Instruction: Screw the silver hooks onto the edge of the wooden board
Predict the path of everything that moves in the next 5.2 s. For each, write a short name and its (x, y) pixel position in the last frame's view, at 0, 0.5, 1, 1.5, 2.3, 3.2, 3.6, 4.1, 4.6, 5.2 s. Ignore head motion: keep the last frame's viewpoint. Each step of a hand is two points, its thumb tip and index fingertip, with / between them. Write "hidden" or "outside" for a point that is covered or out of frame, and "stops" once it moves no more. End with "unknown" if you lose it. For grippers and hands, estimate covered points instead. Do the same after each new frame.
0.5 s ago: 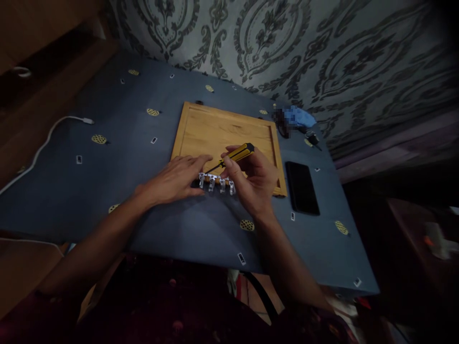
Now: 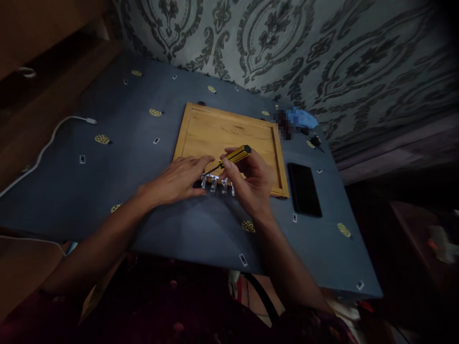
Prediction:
right hand: (221, 160)/(222, 153) (215, 164)/(216, 157) (214, 157)/(224, 163) (210, 160)/(228, 168) (219, 160)/(228, 165) (212, 162)/(216, 158) (223, 159)/(226, 156) (219, 160)/(223, 159) (215, 160)/(227, 169) (223, 158)/(232, 168)

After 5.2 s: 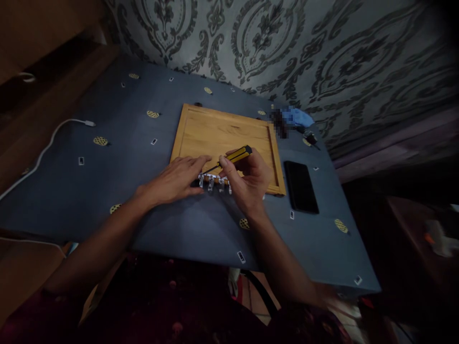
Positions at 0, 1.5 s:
right hand: (218, 157)/(228, 166) (240, 157)/(248, 149)

